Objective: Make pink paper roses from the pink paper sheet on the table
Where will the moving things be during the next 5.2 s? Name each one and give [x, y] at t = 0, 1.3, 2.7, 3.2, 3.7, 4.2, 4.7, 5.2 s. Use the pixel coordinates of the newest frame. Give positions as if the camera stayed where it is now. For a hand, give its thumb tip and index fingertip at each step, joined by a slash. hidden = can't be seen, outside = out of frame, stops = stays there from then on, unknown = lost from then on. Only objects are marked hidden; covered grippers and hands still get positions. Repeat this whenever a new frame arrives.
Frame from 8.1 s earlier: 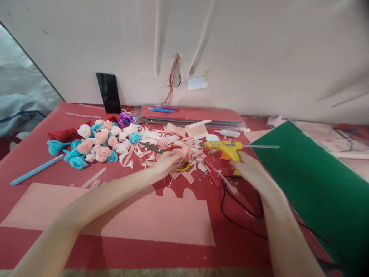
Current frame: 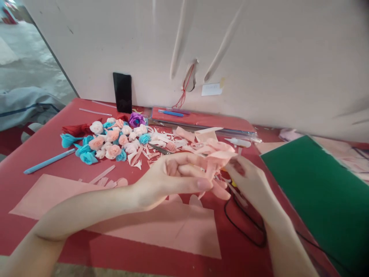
pink paper rose on a thin stem: [218, 158] [224, 155] [210, 159] [224, 157] [248, 153] [261, 149] [260, 151] [285, 155]
left hand: [214, 183]/[204, 185] [196, 150]/[189, 157] [202, 171]/[193, 174] [199, 155]/[204, 175] [208, 171]/[208, 175] [210, 180]/[193, 176] [203, 165]/[211, 168] [201, 171]/[217, 164]

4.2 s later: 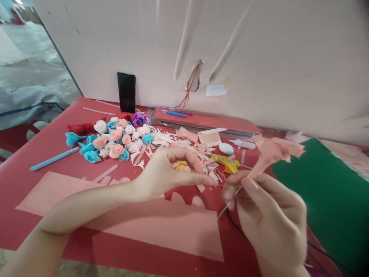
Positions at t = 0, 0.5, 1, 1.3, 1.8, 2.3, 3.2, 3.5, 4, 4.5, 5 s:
pink paper rose on a thin stem: [272, 152] [271, 153] [298, 158] [299, 163] [299, 171] [300, 172] [285, 168] [279, 165] [290, 174] [275, 174] [266, 173]
left hand: [217, 182]/[199, 177] [210, 167]/[218, 170] [207, 172]/[225, 166] [214, 184]/[219, 171] [217, 188]/[206, 180] [222, 171]/[207, 178] [221, 182]/[222, 196] [219, 178]/[215, 185] [218, 190]/[203, 191] [217, 183]/[196, 190] [208, 175]/[218, 181]
right hand: [239, 178]/[231, 183] [235, 177]/[227, 184] [250, 176]/[242, 188] [250, 183]/[242, 193] [248, 195]/[240, 205] [245, 192]/[234, 201] [247, 192]/[231, 203] [247, 191]/[236, 205] [248, 197]/[242, 218] [247, 206]/[239, 225] [239, 203]/[236, 230]

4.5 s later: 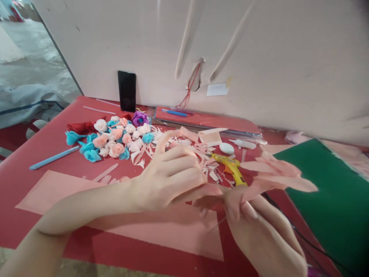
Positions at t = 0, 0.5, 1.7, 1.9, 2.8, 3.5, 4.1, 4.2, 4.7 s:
pink paper rose on a thin stem: [276, 174] [267, 174] [248, 165] [248, 162] [262, 160] [216, 163] [280, 154] [289, 155] [299, 153]
left hand: [218, 183]/[196, 190] [208, 175]/[219, 181] [221, 187]/[219, 194] [215, 175]/[215, 184] [207, 160]/[206, 170] [205, 181]/[199, 196] [200, 154]/[203, 170] [199, 154]/[214, 166] [200, 175]/[237, 163]
right hand: [247, 206]/[239, 225] [240, 203]/[236, 230] [227, 192]/[214, 199] [233, 184]/[222, 191] [249, 181]/[254, 216] [216, 185]/[214, 204] [263, 178]/[257, 206] [266, 177]/[263, 203] [268, 176]/[264, 200]

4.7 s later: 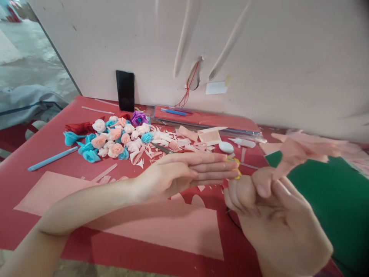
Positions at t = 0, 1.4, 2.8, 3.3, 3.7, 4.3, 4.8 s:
pink paper rose on a thin stem: [301, 151] [285, 156] [233, 146] stops
left hand: [200, 174]/[237, 161] [218, 212]/[199, 214] [201, 181]/[206, 180] [194, 184]/[199, 182] [200, 178]/[204, 182] [209, 180]/[206, 184] [196, 185]/[204, 184]
right hand: [269, 175]/[266, 199] [257, 179]/[242, 191] [220, 166]/[216, 175] stops

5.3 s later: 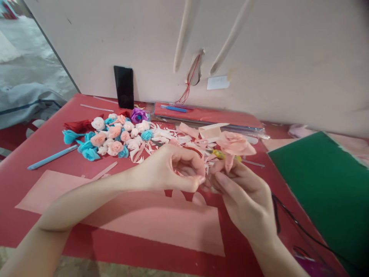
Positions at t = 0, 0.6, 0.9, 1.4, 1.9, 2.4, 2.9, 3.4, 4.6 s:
pink paper rose on a thin stem: [234, 145] [252, 183] [238, 193] [231, 186] [236, 141] [219, 145] [214, 138] [210, 169] [136, 88]
left hand: [200, 184]/[203, 183] [206, 186]/[207, 180] [205, 185]/[207, 178] [203, 182]/[207, 178] [204, 165]/[211, 157] [198, 162]/[201, 167] [186, 157]/[177, 166] [188, 153]/[189, 153] [140, 98]/[141, 100]
right hand: [215, 171]/[213, 176] [213, 182]/[218, 194] [205, 188]/[205, 179] [220, 175]/[211, 177] [216, 163]/[223, 181] [201, 163]/[206, 178] [214, 156]/[199, 161] [204, 159]/[195, 161] [197, 167]/[188, 167]

